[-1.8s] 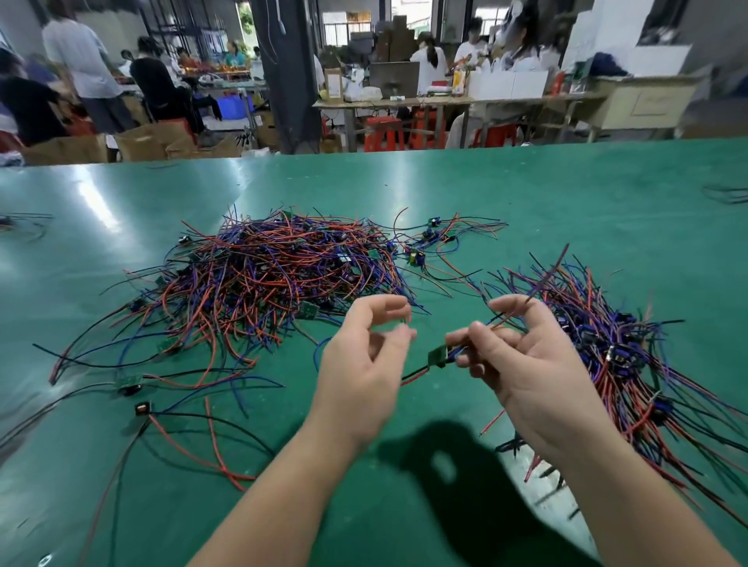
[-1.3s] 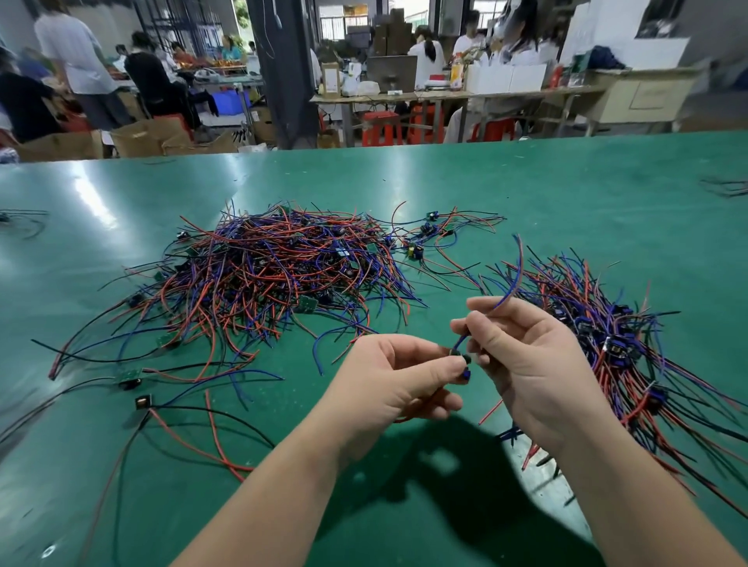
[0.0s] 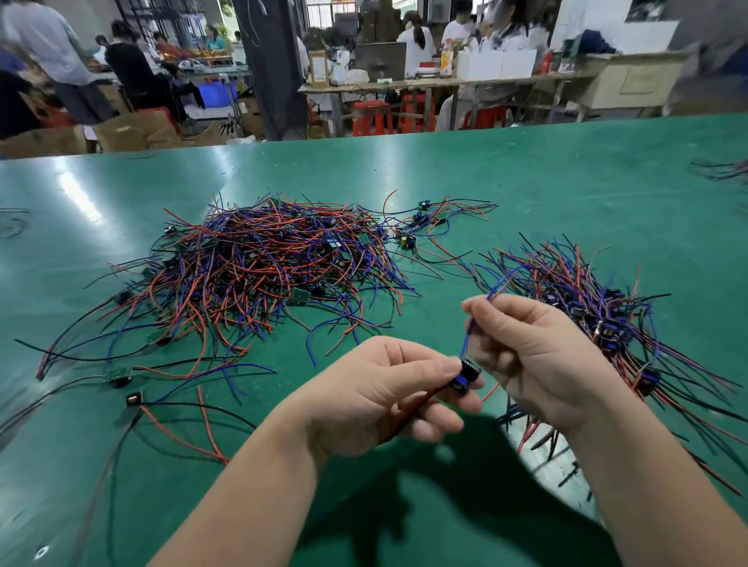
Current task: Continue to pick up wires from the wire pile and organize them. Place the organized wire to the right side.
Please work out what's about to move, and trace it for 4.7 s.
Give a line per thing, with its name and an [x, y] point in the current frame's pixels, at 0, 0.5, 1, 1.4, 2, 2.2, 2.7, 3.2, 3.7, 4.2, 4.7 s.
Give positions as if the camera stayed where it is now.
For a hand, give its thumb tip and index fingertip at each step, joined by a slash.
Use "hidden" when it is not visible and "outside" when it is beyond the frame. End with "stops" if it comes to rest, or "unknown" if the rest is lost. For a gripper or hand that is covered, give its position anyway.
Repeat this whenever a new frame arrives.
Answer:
small circuit board with red, black and blue wires: [465, 373] [452, 442] [381, 293] [490, 330] [450, 365] [465, 428] [413, 347] [579, 254] hidden hidden hidden
left hand: [470, 364]/[487, 390] [463, 454]/[502, 440] [401, 316]/[383, 286] [446, 392]/[482, 338] [464, 372]/[463, 380] [476, 448]/[463, 441] [428, 346]/[427, 360] [349, 322]/[351, 308] [329, 333]/[334, 322] [288, 329]/[278, 313] [249, 281]/[256, 269]
right hand: [473, 309]/[462, 315] [536, 273]/[513, 287] [488, 290]/[465, 321] [481, 292]/[467, 304] [438, 327]/[442, 343] [485, 294]/[486, 299] [477, 295]/[482, 284] [566, 263]/[593, 234] [493, 314]/[497, 272] [471, 324]/[461, 299] [467, 323]/[452, 303]

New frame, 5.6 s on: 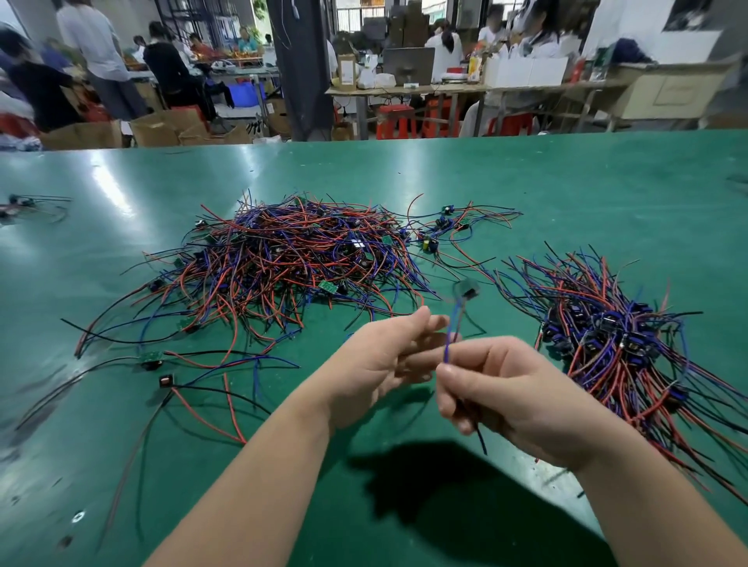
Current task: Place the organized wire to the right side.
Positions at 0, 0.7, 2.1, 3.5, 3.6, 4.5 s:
small circuit board with red, black and blue wires: [465, 291] [454, 323] [441, 356] [464, 362] [462, 362] [425, 359]
left hand: [429, 310]/[452, 326] [473, 349]/[504, 376] [456, 340]/[466, 345] [479, 378]/[461, 354] [474, 377]/[458, 356] [439, 347]/[434, 349]
right hand: [428, 374]/[408, 378] [466, 316]/[423, 323] [589, 293]/[593, 279] [454, 346]/[460, 347] [454, 343]/[459, 341] [603, 282]/[611, 270]

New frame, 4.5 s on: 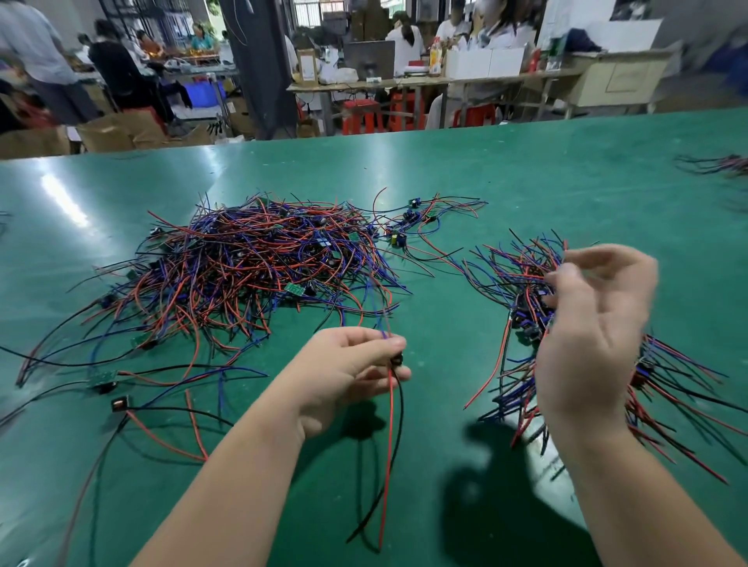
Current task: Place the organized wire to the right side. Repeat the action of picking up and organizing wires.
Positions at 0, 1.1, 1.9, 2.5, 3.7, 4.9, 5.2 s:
small circuit board with red, black and blue wires: hidden hidden [446, 244] [391, 308] [450, 357] [457, 413] [412, 320]
left hand: [408, 343]/[403, 346] [256, 319]/[268, 310] [390, 291]/[393, 324] [398, 320]/[398, 293] [449, 362]/[448, 398] [468, 419]/[490, 412] [421, 352]/[410, 321]
right hand: [562, 265]/[569, 253] [486, 309]/[483, 274] [436, 316]/[415, 323] [410, 375]/[405, 305] [439, 332]/[440, 340] [561, 255]/[560, 281] [481, 305]/[481, 292]

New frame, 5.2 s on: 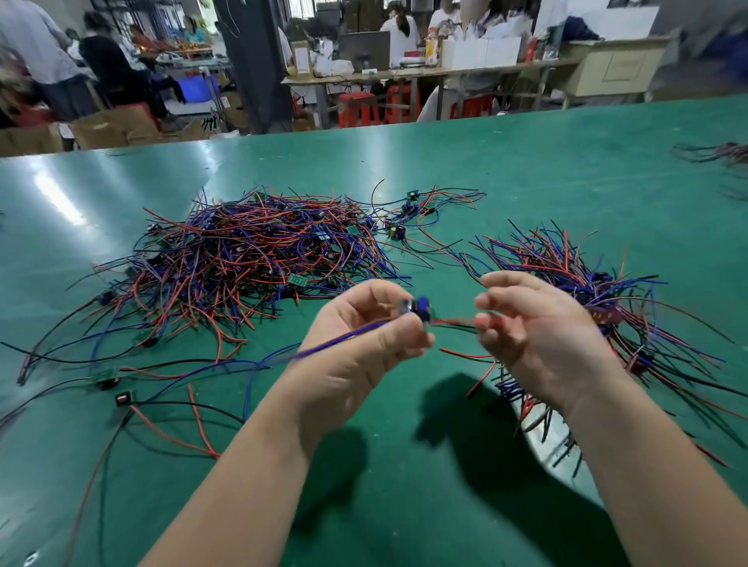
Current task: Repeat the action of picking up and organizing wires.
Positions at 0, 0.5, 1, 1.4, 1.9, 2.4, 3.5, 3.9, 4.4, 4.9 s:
small circuit board with red, black and blue wires: [415, 309] [448, 313] [437, 325] [465, 404] [432, 386] [476, 294] hidden hidden hidden hidden
small circuit board with red, black and blue wires: hidden hidden hidden hidden hidden hidden [521, 245] [441, 300] [415, 318] [438, 349]
left hand: [425, 340]/[413, 310] [437, 325]/[429, 290] [448, 335]/[444, 328] [472, 409]/[470, 412] [447, 385]/[437, 385] [314, 288]/[321, 284] [468, 354]/[463, 357] [434, 302]/[430, 332] [412, 307]/[381, 281] [450, 363]/[444, 343]
right hand: [483, 295]/[483, 281] [456, 299]/[448, 298] [438, 311]/[435, 307] [480, 278]/[472, 279] [520, 250]/[502, 259] [481, 283]/[481, 278] [484, 266]/[456, 267] [435, 308]/[425, 339] [443, 292]/[413, 345] [430, 335]/[429, 336]

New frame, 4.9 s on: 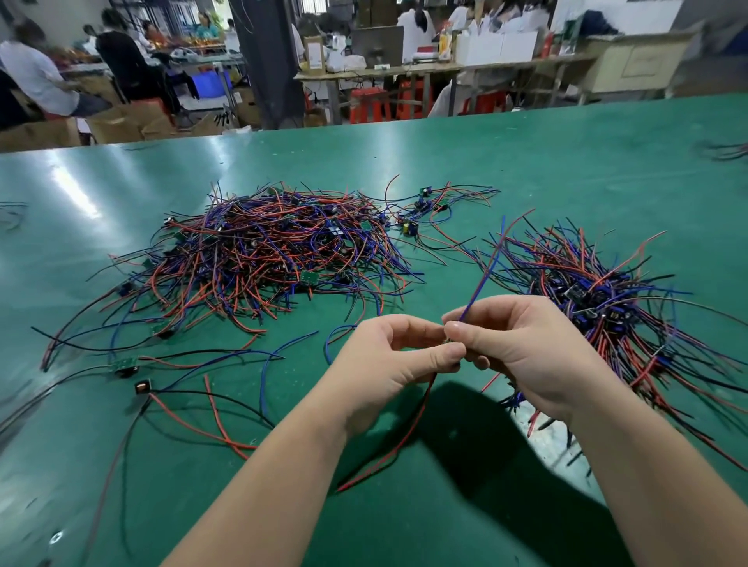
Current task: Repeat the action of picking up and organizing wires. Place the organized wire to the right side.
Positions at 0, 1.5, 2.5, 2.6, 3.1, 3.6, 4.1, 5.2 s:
small circuit board with red, black and blue wires: [452, 345] [410, 296] [476, 395] [475, 409] [441, 328] hidden hidden hidden
left hand: [465, 360]/[458, 339] [427, 304]/[403, 299] [498, 403]/[493, 381] [478, 392]/[491, 387] [436, 328]/[443, 331] [294, 301]/[274, 261] [280, 298]/[271, 298] [415, 296]/[402, 275]
right hand: [444, 331]/[443, 332] [450, 310]/[441, 301] [536, 250]/[538, 256] [558, 243]/[541, 255] [431, 341]/[432, 320] [563, 267]/[618, 213] [493, 295]/[520, 235] [464, 321]/[451, 305]

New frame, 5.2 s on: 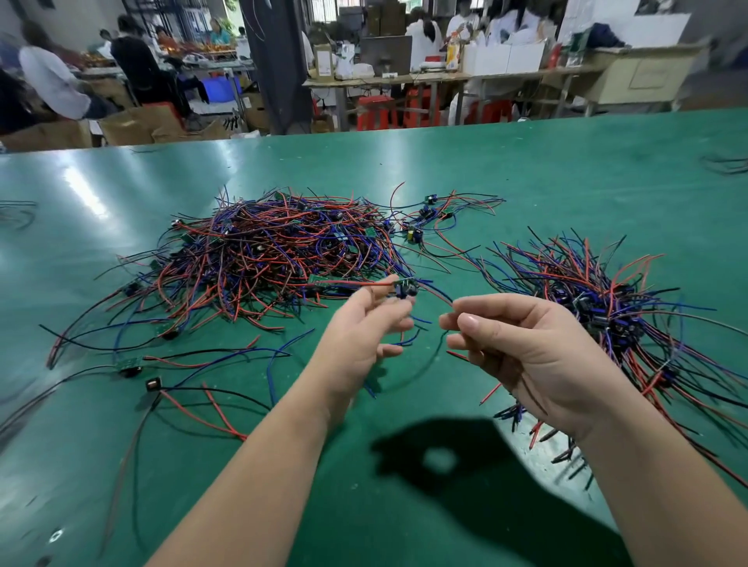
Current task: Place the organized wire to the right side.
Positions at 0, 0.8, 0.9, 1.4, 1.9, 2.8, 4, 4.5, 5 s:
small circuit board with red, black and blue wires: [406, 288] [450, 360] [452, 361] [475, 444] [353, 284] [423, 286] [459, 350] [482, 410] [468, 369]
left hand: [417, 303]/[406, 282] [457, 329]/[480, 362] [460, 339]/[486, 363] [497, 427]/[515, 444] [380, 271]/[371, 284] [447, 302]/[430, 287] [479, 359]/[448, 329] [507, 424]/[487, 399] [491, 394]/[479, 386]
right hand: [466, 330]/[453, 314] [452, 335]/[433, 336] [452, 335]/[438, 336] [521, 277]/[533, 275] [438, 378]/[448, 381] [470, 303]/[428, 303] [447, 336]/[445, 334] [554, 282]/[547, 270] [459, 340]/[449, 352]

